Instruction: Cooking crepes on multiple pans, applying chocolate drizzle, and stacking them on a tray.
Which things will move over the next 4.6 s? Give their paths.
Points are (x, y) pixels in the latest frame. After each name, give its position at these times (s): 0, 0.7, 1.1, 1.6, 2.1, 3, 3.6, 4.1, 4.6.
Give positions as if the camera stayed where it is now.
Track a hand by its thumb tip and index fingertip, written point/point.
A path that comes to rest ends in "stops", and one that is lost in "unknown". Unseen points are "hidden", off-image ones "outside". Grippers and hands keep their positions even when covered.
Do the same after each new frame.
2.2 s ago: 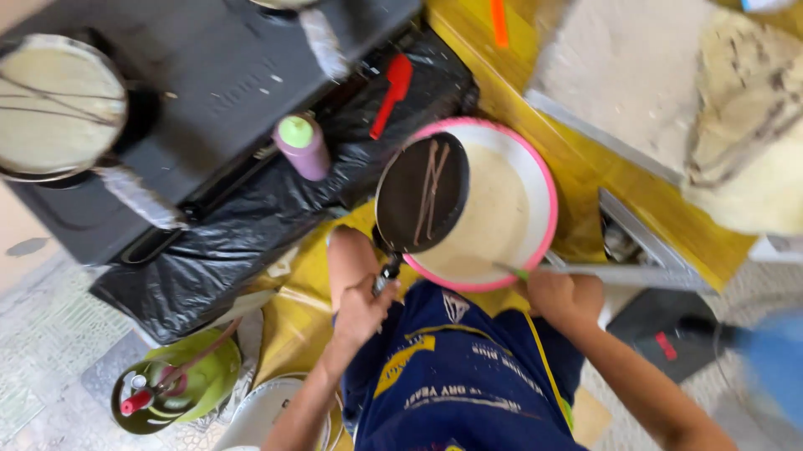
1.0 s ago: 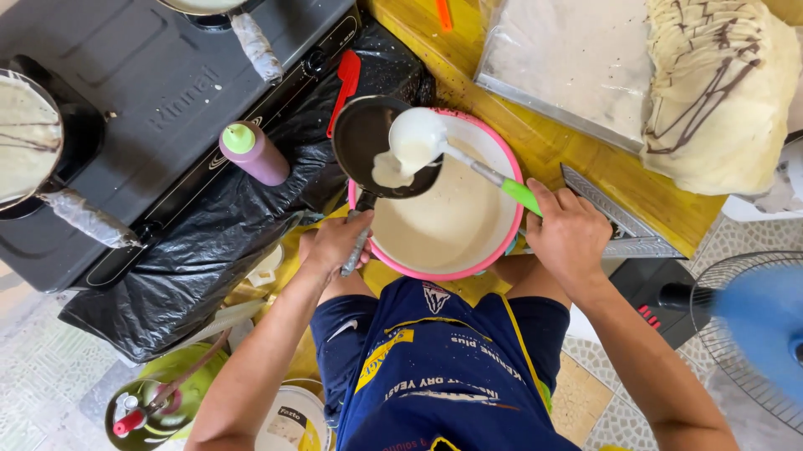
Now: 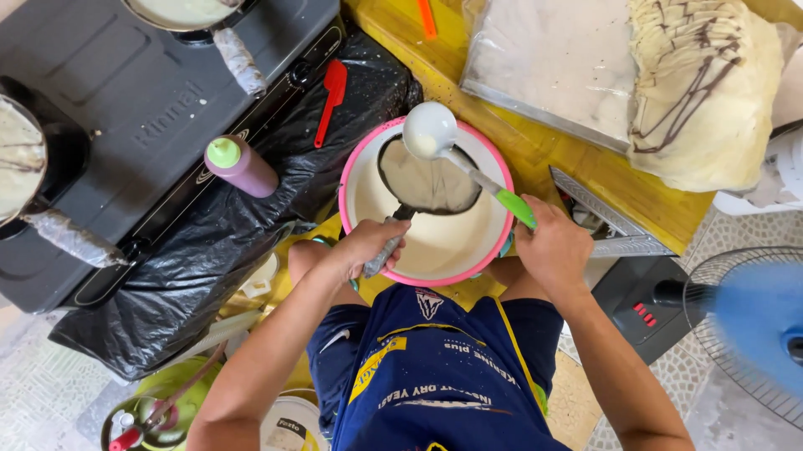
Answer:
small black frying pan with wrapped handle: (429, 178) (432, 172) (438, 192) (419, 201) (403, 195) (134, 101) outside hidden hidden
small black frying pan with wrapped handle: (13, 160) (13, 160) (13, 160) (13, 160) (13, 160) outside (495, 109) (707, 111) (711, 89)
ladle with green handle: (470, 169) (514, 170) (485, 239) (468, 262) hidden hidden (485, 265) stops
left hand: (408, 222)/(403, 245) (403, 250)/(392, 264) (356, 248)/(344, 259) (355, 255)/(358, 259) (376, 252)/(368, 260) (219, 220)/(238, 237) (51, 223)/(78, 224) unknown
right hand: (521, 224)/(523, 197) (557, 232)/(563, 211) (524, 267)/(521, 252) (481, 288)/(493, 272) (413, 264)/(413, 242) (49, 174)/(33, 181) (543, 240)/(513, 215) (656, 219)/(706, 198) (683, 208)/(725, 175)

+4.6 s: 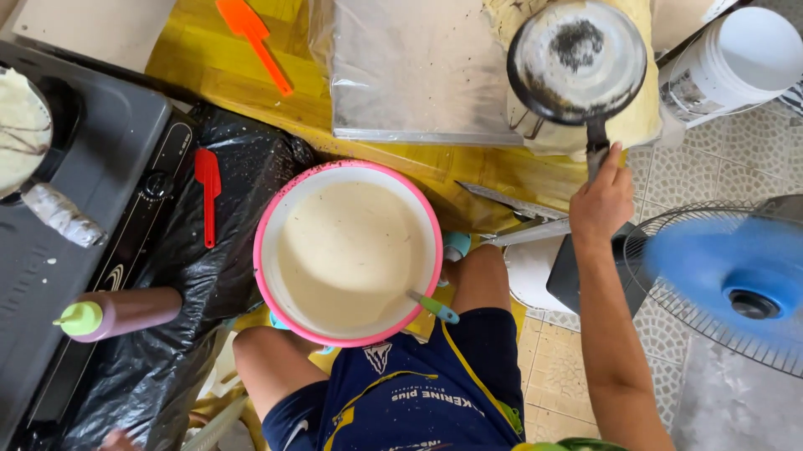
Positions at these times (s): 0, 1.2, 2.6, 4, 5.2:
small black frying pan with wrapped handle: (577, 63) (90, 399) outside (299, 244) (326, 217)
ladle with green handle: (428, 304) hidden hidden (384, 275) (315, 279)
chocolate squeeze bottle with green cap: (122, 312) (159, 306) (129, 310) stops
right hand: (594, 183)/(618, 145) (140, 328)/(154, 266) (127, 342)/(135, 282) (469, 280)/(451, 256) (422, 289)/(398, 272)

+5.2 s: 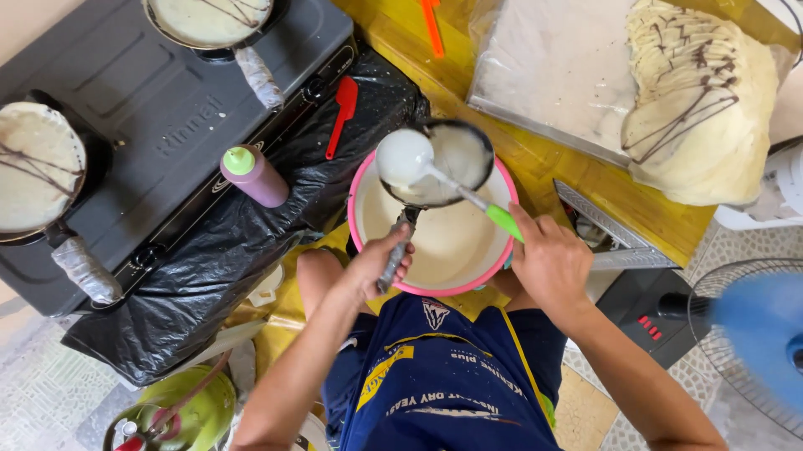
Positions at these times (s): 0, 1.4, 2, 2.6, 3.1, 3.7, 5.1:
small black frying pan with wrapped handle: (439, 163) (442, 204) (452, 195) (439, 192) (397, 93) (435, 129) (446, 147)
ladle with green handle: (454, 187) (490, 250) (477, 274) (489, 275) stops
left hand: (407, 227)/(412, 252) (365, 264)/(357, 272) (389, 260)/(374, 264) (412, 262)/(407, 280) (380, 177)/(383, 190) (376, 223)/(405, 261) (140, 436)/(134, 444)
right hand: (527, 235)/(514, 212) (527, 279)/(528, 261) (481, 277)/(499, 277) (276, 80)/(287, 87) (237, 56)/(246, 81) (403, 240)/(391, 223) (454, 234)/(446, 226)

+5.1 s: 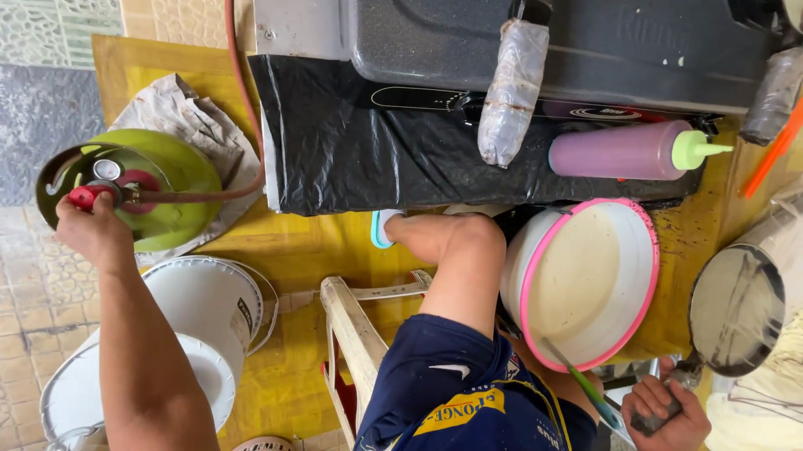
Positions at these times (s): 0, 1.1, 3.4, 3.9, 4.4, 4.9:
small black frying pan with wrapped handle: (737, 309) (763, 210) outside stops
small black frying pan with wrapped handle: (774, 88) (774, 88) outside outside (603, 125) (565, 181)
chocolate squeeze bottle with green cap: (630, 152) (630, 152) (630, 152) (630, 152) (669, 187) (711, 225)
left hand: (101, 192)/(83, 193) (743, 406)/(682, 373) unknown
right hand: (674, 381)/(667, 364) (694, 339)/(646, 313) outside outside (603, 279)/(581, 280) (702, 226)/(743, 198)

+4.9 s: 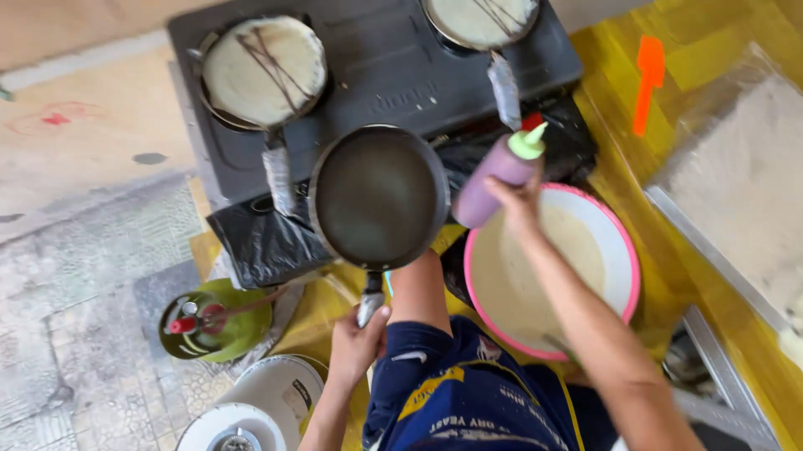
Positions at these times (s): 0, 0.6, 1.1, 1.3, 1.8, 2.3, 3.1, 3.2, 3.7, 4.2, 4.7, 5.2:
small black frying pan with wrapped handle: (379, 197) (592, 289) (486, 187) (316, 161) (475, 238) (541, 248) (555, 220) (550, 215) (572, 191) (616, 288) (638, 287) (594, 263)
ladle with green handle: (581, 366) (581, 366) (581, 366) (584, 361) (590, 349) (628, 328) (640, 266) (651, 255) (648, 272) (646, 291) (671, 305) (616, 331)
chocolate squeeze bottle with green cap: (498, 178) (656, 392) (619, 260) (465, 185) (431, 167) stops
left hand: (389, 309)/(378, 334) (529, 353)/(509, 364) (452, 301)/(444, 317) (364, 307)/(363, 325) (436, 334)/(421, 354) (471, 301)/(445, 290) (507, 268)/(489, 286) (502, 266)/(488, 286) (529, 283)/(526, 297) (557, 310)/(533, 324) (551, 339)/(536, 347) (510, 304)/(490, 292)
right hand: (487, 182)/(520, 149) (615, 378)/(641, 352) (598, 254)/(619, 231) (450, 194)/(482, 161) (546, 328)/(557, 312) (678, 368)/(674, 365) (701, 343)/(700, 317) (711, 333)/(708, 307) (718, 357)/(713, 332) (680, 367)/(697, 342) (712, 395)/(729, 369) (656, 387)/(657, 369)

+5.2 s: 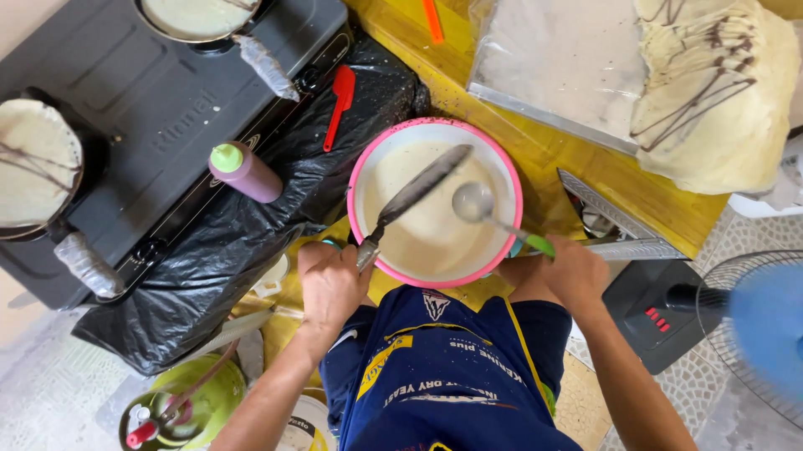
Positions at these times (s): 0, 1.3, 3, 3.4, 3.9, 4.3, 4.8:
small black frying pan with wrapped handle: (28, 165) (47, 162) outside outside outside (132, 236) (113, 267)
small black frying pan with wrapped handle: (424, 184) (427, 166) hidden (22, 177) stops
ladle with green handle: (502, 225) (500, 273) stops
left hand: (375, 259)/(352, 260) (344, 246)/(350, 258) (279, 194)/(275, 194) (365, 196)/(355, 195) (429, 238)/(405, 204) (312, 323)/(297, 309) (206, 363)/(216, 377)
right hand: (547, 256)/(545, 240) (47, 246)/(71, 259) (709, 78)/(740, 29) (744, 16)/outside (521, 116)/(510, 134) (281, 284)/(272, 313) (237, 202)/(260, 150)

